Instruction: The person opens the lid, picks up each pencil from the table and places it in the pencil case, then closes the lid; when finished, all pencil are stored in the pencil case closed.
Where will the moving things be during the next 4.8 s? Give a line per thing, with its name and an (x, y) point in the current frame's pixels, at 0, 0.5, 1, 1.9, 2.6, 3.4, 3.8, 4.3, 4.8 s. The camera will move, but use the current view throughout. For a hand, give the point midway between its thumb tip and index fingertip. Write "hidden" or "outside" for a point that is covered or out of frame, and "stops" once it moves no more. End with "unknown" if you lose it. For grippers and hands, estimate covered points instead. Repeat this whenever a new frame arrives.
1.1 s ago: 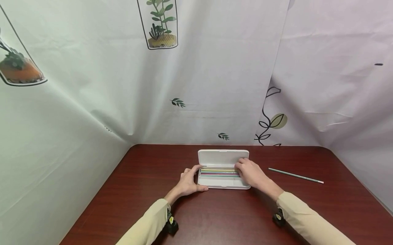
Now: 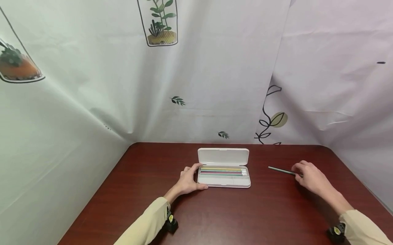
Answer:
teal pencil: (295, 174) (296, 175) (295, 174) (295, 175) (294, 174) (292, 175) (286, 173) (277, 172) (269, 171)
right hand: (295, 176) (311, 181) (311, 181) (311, 182) (312, 182) (309, 183) (303, 181) (294, 179) (285, 177)

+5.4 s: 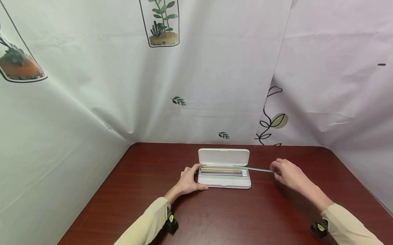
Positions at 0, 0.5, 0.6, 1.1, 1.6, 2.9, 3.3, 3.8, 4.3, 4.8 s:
teal pencil: (258, 169) (249, 168) (246, 168) (236, 167) (227, 167) (224, 168) stops
right hand: (274, 175) (264, 173) (262, 173) (252, 172) (243, 173) (236, 170) (239, 169) (251, 165) (251, 150) (245, 149)

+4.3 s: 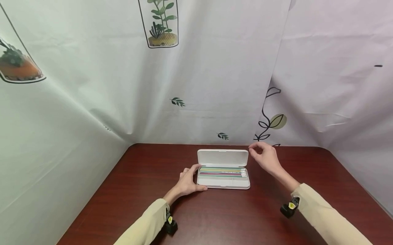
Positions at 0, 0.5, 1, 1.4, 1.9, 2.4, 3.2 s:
left hand: (202, 179) (202, 179) (202, 179) (201, 179) (200, 179) (200, 178) (189, 167)
right hand: (249, 151) (244, 150) (243, 152) (243, 155) (243, 160) (244, 164) (245, 168)

